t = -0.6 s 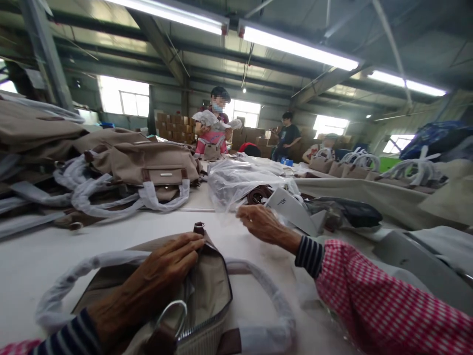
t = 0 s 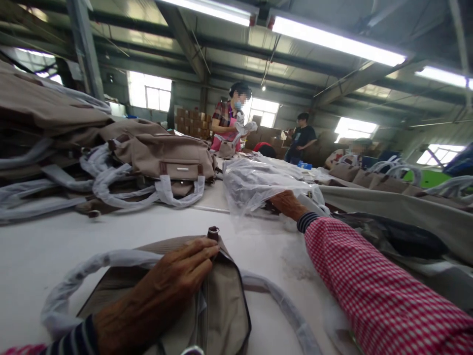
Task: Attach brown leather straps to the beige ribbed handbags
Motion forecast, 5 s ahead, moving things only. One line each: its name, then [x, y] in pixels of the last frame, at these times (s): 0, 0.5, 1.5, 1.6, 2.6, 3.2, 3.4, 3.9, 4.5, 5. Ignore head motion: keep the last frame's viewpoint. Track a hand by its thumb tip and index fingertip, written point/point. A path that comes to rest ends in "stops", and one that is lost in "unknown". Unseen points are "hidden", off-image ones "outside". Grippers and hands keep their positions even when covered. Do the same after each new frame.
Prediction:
beige ribbed handbag: [185, 311] [186, 329] [182, 347] [181, 349] [179, 336] [183, 346] [187, 348] [181, 344] [179, 353] [179, 346]
coiled brown leather strap: hidden [247, 248] [245, 246] [245, 245] [243, 239] [244, 240] [231, 246] [235, 248] [236, 246] [235, 243]
left hand: [201, 265]/[220, 268] [208, 265]/[216, 269] [208, 266]/[215, 274] [208, 265]/[215, 272] [210, 264]/[208, 269] [206, 256]/[204, 265] [205, 257]/[200, 267] [200, 262]/[196, 272] stops
right hand: [273, 199]/[268, 199] [255, 206]/[251, 203] [259, 245]/[258, 253] [268, 250]/[264, 257] [242, 257]/[235, 258] [249, 257]/[249, 265] [229, 273]/[226, 278] [220, 279]/[211, 283] [220, 278]/[214, 281] [218, 276]/[219, 278]

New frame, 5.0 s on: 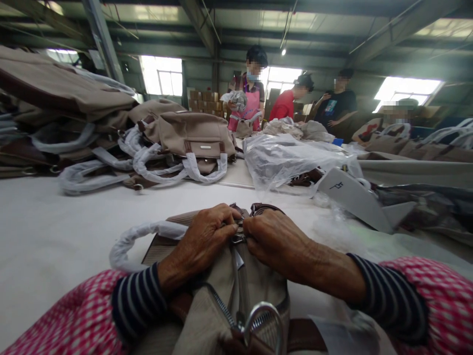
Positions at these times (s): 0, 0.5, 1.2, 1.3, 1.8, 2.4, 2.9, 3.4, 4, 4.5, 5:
beige ribbed handbag: [225, 291] [223, 292] [224, 292] [224, 292] [226, 293] [225, 277] [237, 247] [239, 261] [235, 265] [234, 264] [233, 270]
coiled brown leather strap: [266, 213] [270, 215] [272, 218] [271, 218] [272, 220] [271, 223] [264, 217] [271, 226] [266, 237] hidden hidden
left hand: [236, 228]/[235, 235] [239, 228]/[236, 238] [236, 235]/[242, 242] [236, 235]/[244, 241] [234, 232]/[244, 232] [236, 230]/[238, 234] [242, 228]/[245, 232] [248, 237]/[246, 243] [248, 230]/[247, 234] [246, 232]/[244, 238] [246, 231]/[243, 240]
right hand: [252, 241]/[252, 243] [249, 239]/[244, 237] [245, 240]/[241, 238] [243, 238]/[241, 238] [245, 241]/[239, 243] [248, 244]/[243, 249] [266, 238]/[258, 236] [282, 230]/[277, 233] [252, 216]/[252, 226] [247, 228]/[248, 238] [247, 229]/[250, 233]

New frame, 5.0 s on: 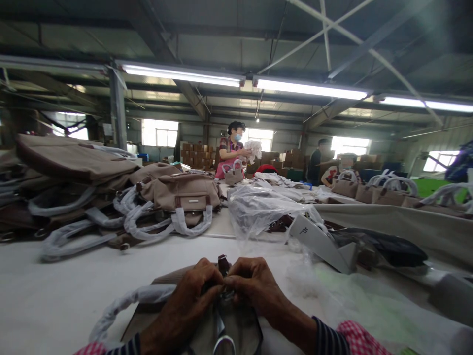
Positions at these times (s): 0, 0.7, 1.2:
beige ribbed handbag: [211, 327] [211, 347] outside
coiled brown leather strap: hidden [264, 284] [254, 282]
left hand: [224, 284]/[221, 293] [219, 288]/[219, 298] [214, 314]/[188, 324]
right hand: [224, 281]/[228, 286] [225, 290]/[227, 293] [263, 304]/[253, 291]

